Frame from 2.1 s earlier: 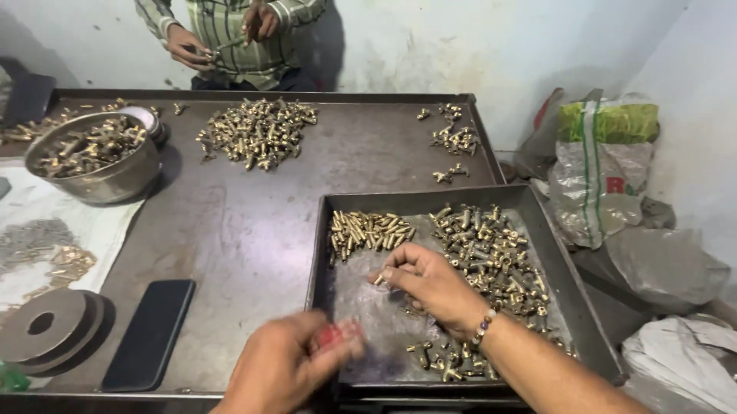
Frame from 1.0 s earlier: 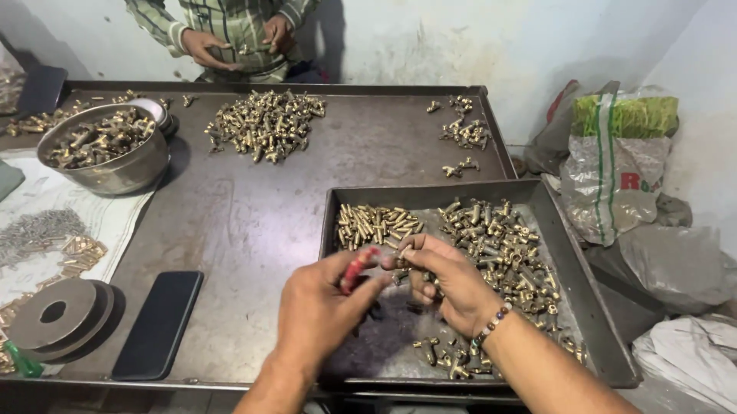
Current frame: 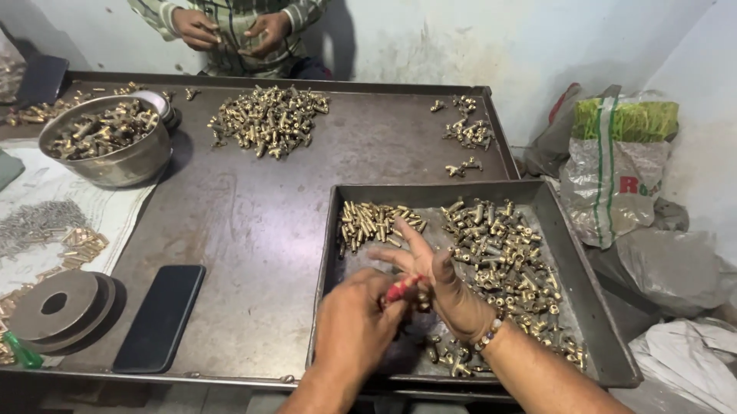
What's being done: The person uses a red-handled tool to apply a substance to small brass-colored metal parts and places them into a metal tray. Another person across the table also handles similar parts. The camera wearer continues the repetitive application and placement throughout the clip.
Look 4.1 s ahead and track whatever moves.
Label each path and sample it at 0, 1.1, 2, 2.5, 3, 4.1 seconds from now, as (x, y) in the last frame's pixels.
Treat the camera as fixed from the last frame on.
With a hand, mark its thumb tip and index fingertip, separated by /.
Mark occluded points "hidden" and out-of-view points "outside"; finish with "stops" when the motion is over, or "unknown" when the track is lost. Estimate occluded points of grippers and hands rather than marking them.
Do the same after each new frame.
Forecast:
twisted red cloth tool: (400, 290) (380, 234) (384, 225) (395, 239) (383, 229) (393, 247)
brass valve fitting: (423, 298) (269, 261) stops
left hand: (408, 303)/(404, 281) (367, 236)/(363, 234) (401, 237)/(391, 235) (399, 252)/(394, 239) (396, 241)/(381, 240) (408, 255)/(397, 253)
right hand: (455, 259)/(398, 219) (415, 283)/(397, 275) (408, 241)/(403, 237) (413, 248)/(400, 245) (411, 240)/(398, 249) (446, 232)/(409, 206)

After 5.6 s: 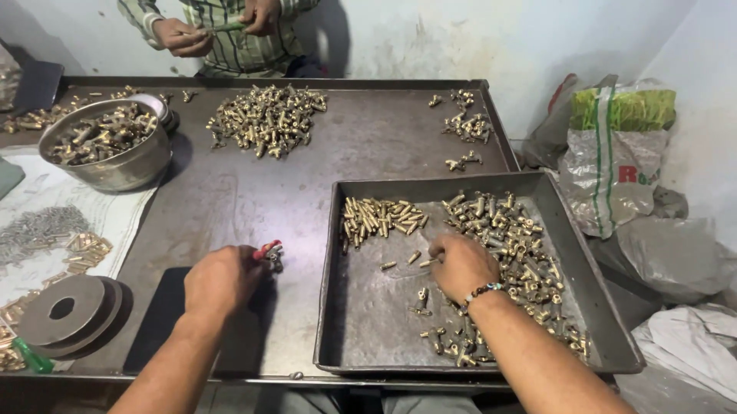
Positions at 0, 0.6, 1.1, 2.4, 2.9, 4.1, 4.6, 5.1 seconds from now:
twisted red cloth tool: (264, 252) (375, 270) (389, 269) (346, 257) (344, 257) (255, 260) (261, 246) (348, 268)
brass valve fitting: hidden hidden hidden (379, 270) (377, 265) (265, 267) (254, 273) (240, 282)
left hand: (261, 272)/(254, 260) (373, 278)/(360, 274) (378, 278)/(370, 272) (371, 267)/(368, 256) (360, 262)/(356, 247) (258, 282)/(245, 277) (288, 260)/(282, 249) (368, 281)/(359, 270)
right hand: (440, 265)/(434, 253) (391, 279)/(376, 274) (399, 263)/(390, 272) (396, 280)/(392, 268) (394, 277)/(392, 264) (398, 270)/(396, 254) (385, 256)/(387, 254) (388, 274)/(381, 271)

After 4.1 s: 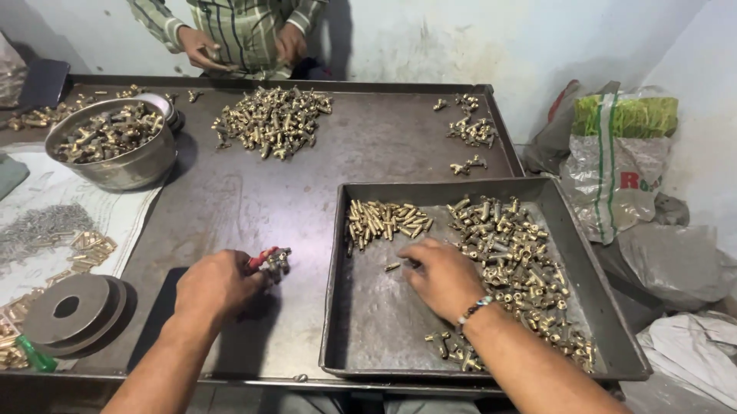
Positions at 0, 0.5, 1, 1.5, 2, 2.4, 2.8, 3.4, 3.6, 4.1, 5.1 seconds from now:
twisted red cloth tool: (261, 259) (268, 245) (357, 268) (388, 315) (382, 305) (369, 300) (365, 297) (375, 296) (380, 301) (264, 273) (347, 289)
brass valve fitting: (272, 266) (262, 272) (253, 278) stops
left hand: (264, 280)/(251, 276) (295, 260)/(289, 248) (377, 281)/(368, 270) (406, 321)/(379, 324) (397, 325)/(397, 301) (392, 311)/(385, 305) (392, 307)/(386, 299) (379, 301)/(374, 288) (398, 311)/(389, 287) (266, 291)/(255, 283) (351, 288)/(343, 260)
right hand: (404, 271)/(402, 255) (391, 258)/(393, 255) (396, 275)/(388, 271) (422, 304)/(416, 319) (454, 282)/(450, 269) (440, 291)/(437, 275) (431, 280)/(431, 272) (407, 299)/(396, 288) (410, 298)/(400, 290) (445, 241)/(444, 231) (383, 283)/(377, 281)

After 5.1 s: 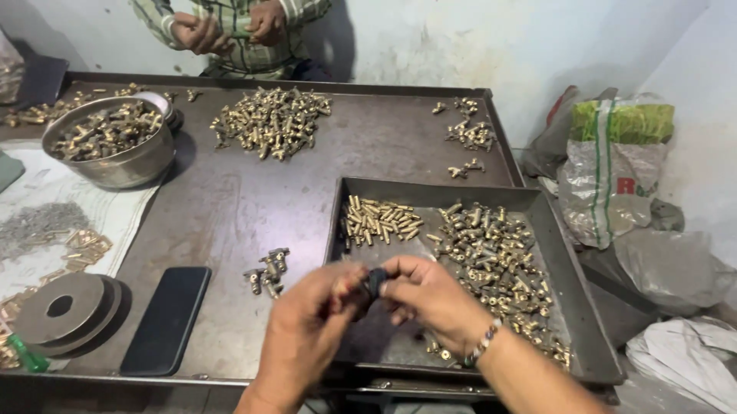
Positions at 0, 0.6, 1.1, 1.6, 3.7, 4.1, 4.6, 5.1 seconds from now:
twisted red cloth tool: (346, 292) (354, 314) (361, 322) (342, 315) (380, 303) (375, 309) (368, 320) (373, 323)
left hand: (350, 291)/(342, 263) (376, 321)/(373, 309) (380, 337)/(368, 320) (365, 322)/(359, 318) (401, 323)/(383, 318) (395, 327)/(388, 310) (396, 331)/(376, 338) (399, 334)/(380, 338)
right hand: (382, 286)/(376, 284) (391, 319)/(391, 327) (393, 316)/(390, 338) (379, 335)/(369, 332) (482, 272)/(482, 257) (475, 285)/(487, 261) (470, 309)/(488, 282) (478, 304)/(492, 280)

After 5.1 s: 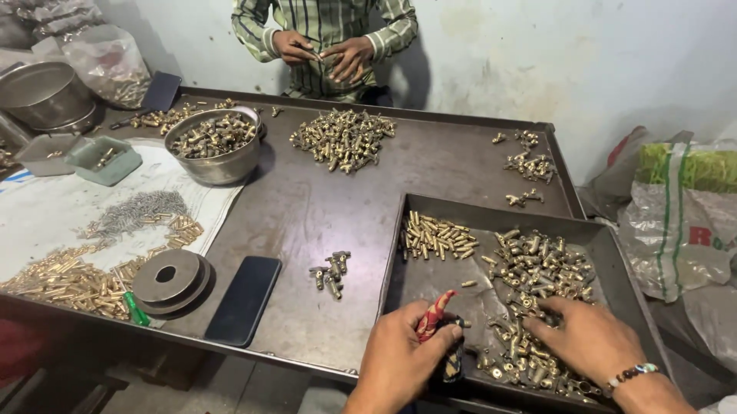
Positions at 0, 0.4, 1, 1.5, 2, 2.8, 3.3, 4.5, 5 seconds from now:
twisted red cloth tool: (432, 319) (429, 317) (428, 314) (428, 319) (442, 328) (444, 326) (439, 319) (429, 302) (365, 292)
left hand: (456, 331)/(437, 334) (451, 327)/(443, 316) (449, 324)/(436, 322) (454, 332)/(439, 336) (471, 347)/(455, 336) (467, 333)/(455, 321) (460, 327)/(448, 321) (452, 321)/(445, 293) (388, 300)/(381, 294)
right hand: (529, 323)/(544, 304) (488, 329)/(473, 318) (471, 324)/(457, 321) (533, 302)/(523, 296) (508, 321)/(502, 318) (484, 324)/(478, 322) (482, 322)/(472, 317) (518, 264)/(516, 247) (510, 322)/(506, 306)

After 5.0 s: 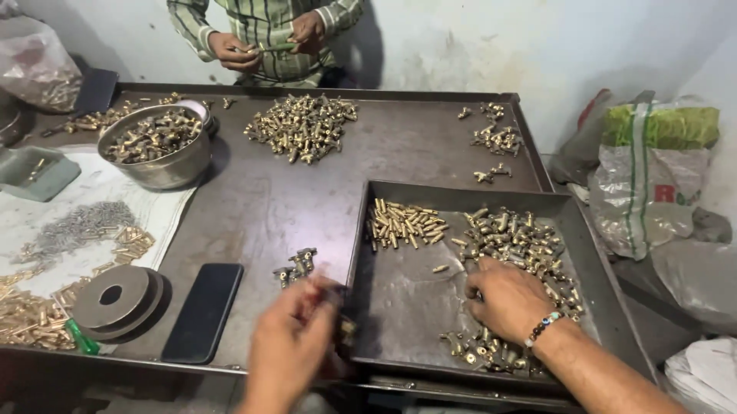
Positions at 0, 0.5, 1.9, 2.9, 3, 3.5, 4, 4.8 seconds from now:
twisted red cloth tool: (313, 299) (308, 257) (379, 329) (381, 323) (386, 326) (384, 342) (336, 367) (139, 408)
brass valve fitting: hidden hidden hidden (424, 326) (427, 330) (422, 346) (479, 312) (121, 303)
left hand: (339, 305)/(332, 298) (319, 264)/(306, 250) (395, 343)/(392, 315) (375, 299)/(380, 315) (380, 299)/(390, 313) (381, 313)/(386, 308) (318, 354)/(323, 348) (105, 405)/(123, 402)
right hand: (473, 309)/(469, 293) (469, 314)/(475, 291) (420, 303)/(415, 304) (416, 343)/(401, 306) (426, 351)/(421, 315) (426, 326)/(421, 360) (476, 309)/(468, 324) (111, 314)/(129, 294)

